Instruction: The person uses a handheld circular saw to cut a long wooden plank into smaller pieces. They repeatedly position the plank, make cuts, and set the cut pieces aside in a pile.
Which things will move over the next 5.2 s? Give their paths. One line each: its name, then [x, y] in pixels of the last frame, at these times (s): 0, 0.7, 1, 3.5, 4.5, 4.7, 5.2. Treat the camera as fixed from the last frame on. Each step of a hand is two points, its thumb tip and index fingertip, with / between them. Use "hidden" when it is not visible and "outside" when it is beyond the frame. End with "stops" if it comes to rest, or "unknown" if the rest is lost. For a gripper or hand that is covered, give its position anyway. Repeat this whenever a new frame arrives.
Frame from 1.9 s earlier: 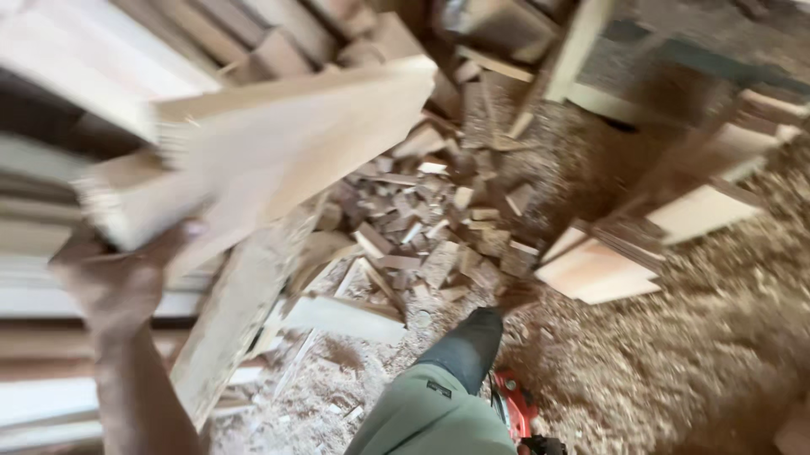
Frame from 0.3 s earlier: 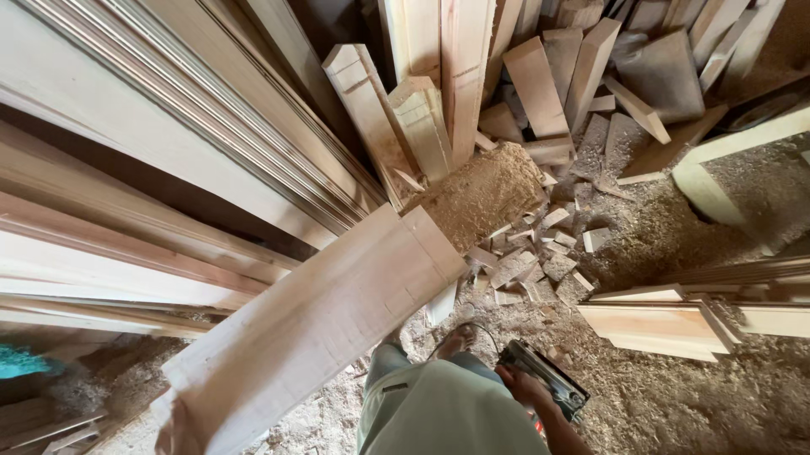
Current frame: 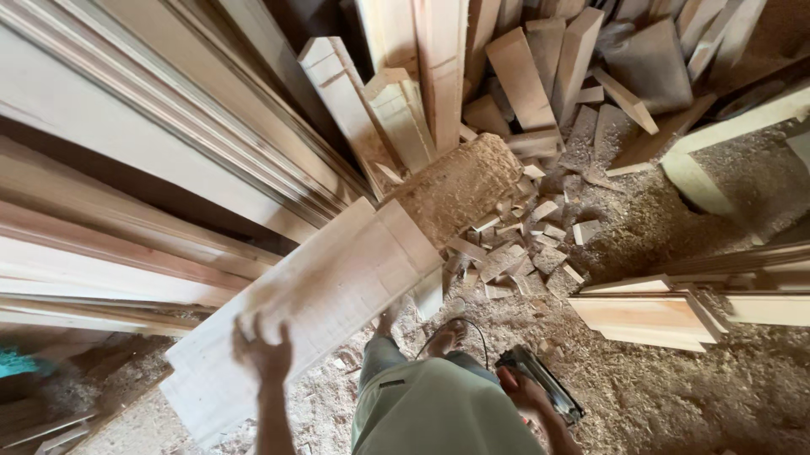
red and black circular saw: [534, 385] [546, 343] [430, 284] [347, 300] [407, 263] [387, 263] [477, 333]
pair of wide pale wooden planks: [310, 310] [308, 329] [308, 329] [308, 329] [308, 329] [285, 337] [322, 324]
left hand: [286, 323]/[258, 310] [302, 228]/[299, 231] [311, 250]/[308, 241] [295, 373]/[302, 348] [258, 298]/[238, 288] [277, 282]/[273, 285] [306, 265]/[292, 275]
right hand: [496, 380]/[500, 364] [534, 381]/[553, 349] [411, 329]/[425, 292] [409, 343]/[418, 311] [359, 312]/[370, 262] [363, 309]/[375, 262] [468, 363]/[485, 339]

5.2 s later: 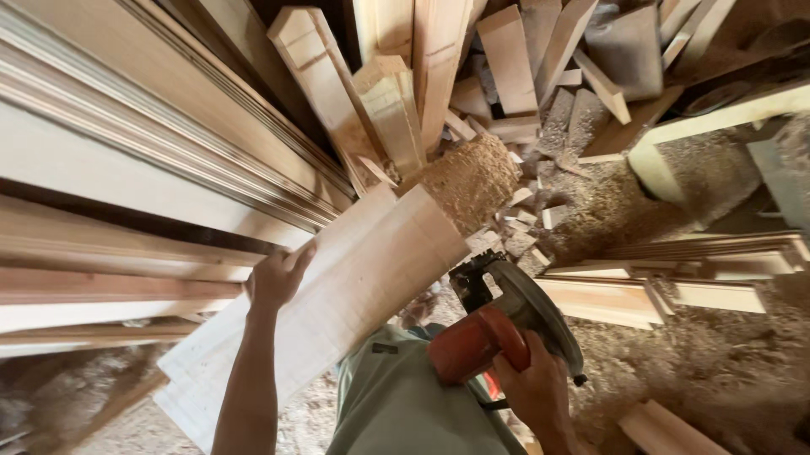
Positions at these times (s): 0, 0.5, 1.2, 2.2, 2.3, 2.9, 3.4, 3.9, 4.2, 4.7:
red and black circular saw: [504, 326] [468, 310] [463, 293] [461, 288] [460, 287] [454, 279] [448, 268] [442, 261] [438, 255] [431, 245]
pair of wide pale wooden planks: [323, 310] [309, 310] stops
left hand: [311, 252]/[290, 261] [401, 258]/[369, 226] [408, 265]/[383, 225] [412, 266]/[387, 226] [412, 266]/[387, 227] [417, 269]/[396, 229] [425, 266]/[397, 228] [409, 259]/[397, 227] [413, 262]/[389, 230] [435, 272]/[418, 232]
right hand: [497, 354]/[510, 331] [468, 344]/[478, 319] [470, 326]/[476, 312] [472, 325]/[473, 303] [472, 326]/[473, 305] [464, 314]/[465, 290] [461, 302]/[461, 283] [454, 292]/[455, 274] [453, 286]/[452, 267] [447, 278]/[447, 260]

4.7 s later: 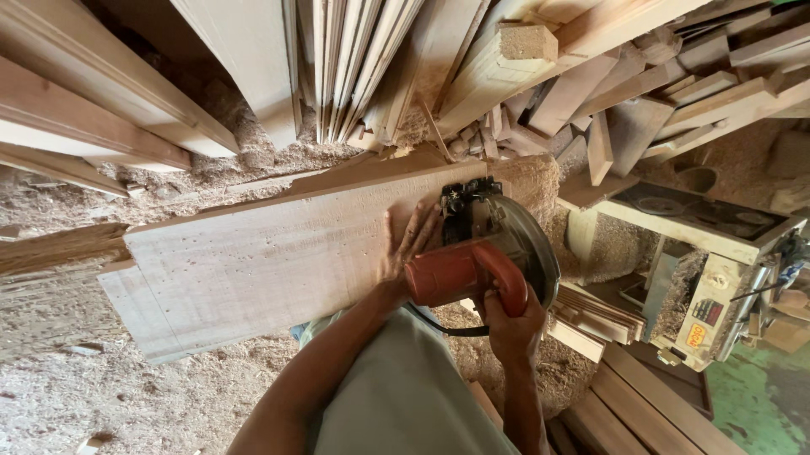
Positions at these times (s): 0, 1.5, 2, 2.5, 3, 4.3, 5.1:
red and black circular saw: [487, 255] [490, 195] [520, 258] [516, 381] [523, 393] [523, 347] [526, 309]
pair of wide pale wooden planks: [308, 262] [308, 262] [308, 262] [308, 262] [321, 233] [343, 248] [469, 332]
left hand: [463, 273]/[463, 227] [444, 258]/[440, 224] [440, 240]/[438, 213] [473, 244]/[476, 220] [456, 146]/[439, 118] [323, 274]/[349, 241] [413, 254]/[413, 236]
right hand: [492, 294]/[497, 276] [490, 225]/[503, 202] [520, 296]/[534, 280] [500, 390]/[520, 378] [506, 400]/[521, 386] [496, 363]/[503, 336] [486, 336]/[517, 309]

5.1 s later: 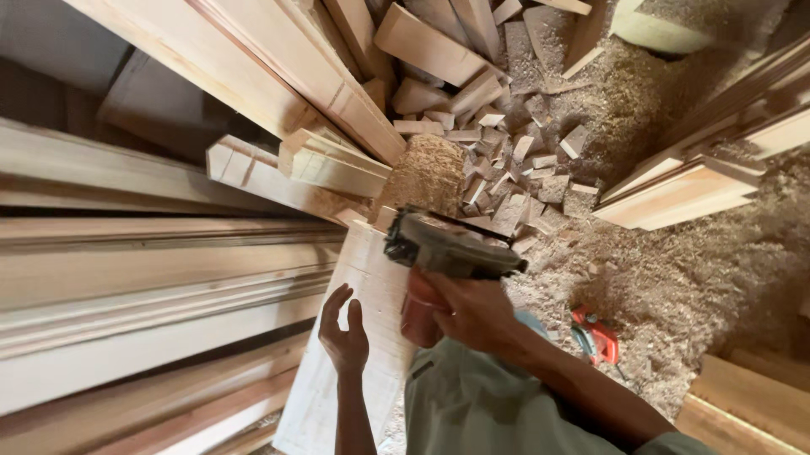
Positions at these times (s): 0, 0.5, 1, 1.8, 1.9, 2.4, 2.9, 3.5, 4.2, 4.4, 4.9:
red and black circular saw: [445, 259] [403, 277] [393, 287] [395, 290] [395, 289] [393, 293] [391, 296] [389, 292] stops
left hand: [354, 303]/[348, 291] [365, 297]/[364, 267] [456, 322]/[453, 304] [452, 330]/[458, 307] [453, 328]/[460, 307] [452, 326]/[456, 307] [447, 328]/[453, 311] [442, 321]/[452, 307] [442, 322]/[454, 306] [443, 324]/[455, 309] [445, 318]/[452, 310]
right hand: [438, 309]/[423, 272] [403, 358]/[393, 314] [468, 309]/[467, 345] [463, 326]/[468, 335] [462, 333]/[468, 332] [465, 318]/[465, 284] [462, 314]/[459, 291] [459, 317]/[458, 292] [465, 336]/[466, 299] [455, 334]/[459, 328] [453, 321]/[455, 320]

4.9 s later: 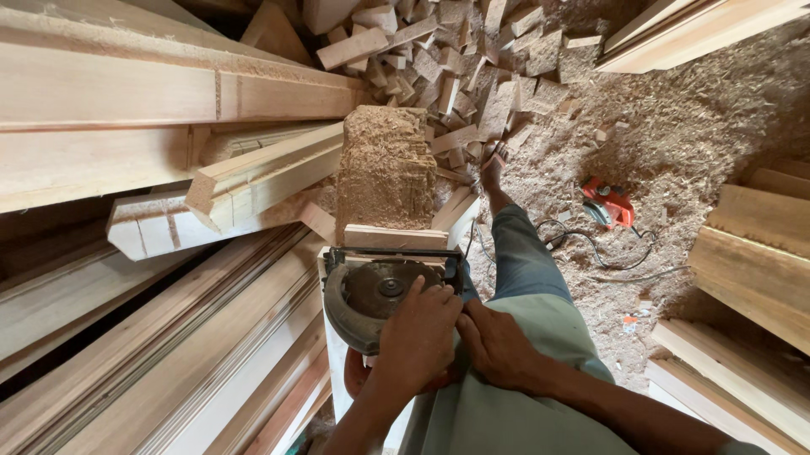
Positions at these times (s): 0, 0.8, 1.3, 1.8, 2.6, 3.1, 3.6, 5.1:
red and black circular saw: [385, 303] [392, 307] [400, 317] [408, 333] [440, 309] [684, 256] [704, 230] [471, 281]
pair of wide pale wooden planks: [339, 373] [339, 373] [339, 373] [339, 373] [360, 347] [371, 365] [374, 394] [378, 339]
left hand: [450, 324]/[456, 311] [424, 354]/[413, 314] [408, 359]/[392, 332] [388, 346]/[379, 326] [316, 333]/[304, 323] [348, 358]/[339, 381] [368, 387]/[351, 409] [378, 252]/[338, 255]
right hand: [459, 321]/[462, 317] [478, 317]/[482, 308] [495, 303]/[498, 289] [493, 303]/[497, 293] [451, 351]/[421, 317] [649, 276]/[657, 224] [674, 255]/[672, 204] [492, 308]/[489, 280]

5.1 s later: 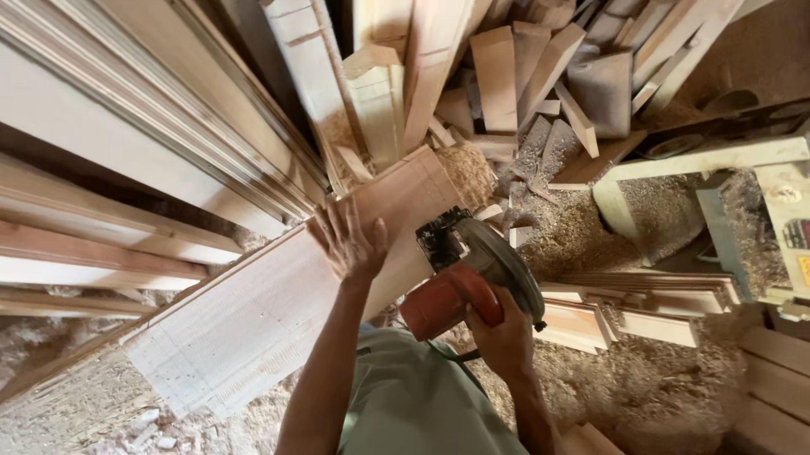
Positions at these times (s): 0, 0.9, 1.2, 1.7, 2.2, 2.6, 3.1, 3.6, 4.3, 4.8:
red and black circular saw: [471, 278] [456, 269] [454, 267] [450, 258] [443, 244] [435, 232] [431, 219] [421, 204] [417, 193] [412, 182]
pair of wide pale wooden planks: [297, 284] [283, 296] stops
left hand: [378, 222]/[345, 196] [402, 233]/[355, 198] [400, 233]/[355, 197] [401, 233]/[356, 198] [402, 233]/[359, 197] [412, 236]/[374, 198] [381, 225]/[377, 195] [403, 230]/[376, 192] [408, 232]/[378, 193] [412, 236]/[382, 193]
right hand: [470, 306]/[482, 287] [468, 305]/[468, 279] [466, 299]/[467, 272] [464, 292]/[465, 268] [455, 276]/[458, 257] [449, 265]/[450, 245] [443, 252]/[446, 233] [438, 238]/[439, 214] [434, 225]/[435, 203] [428, 215]/[429, 192]

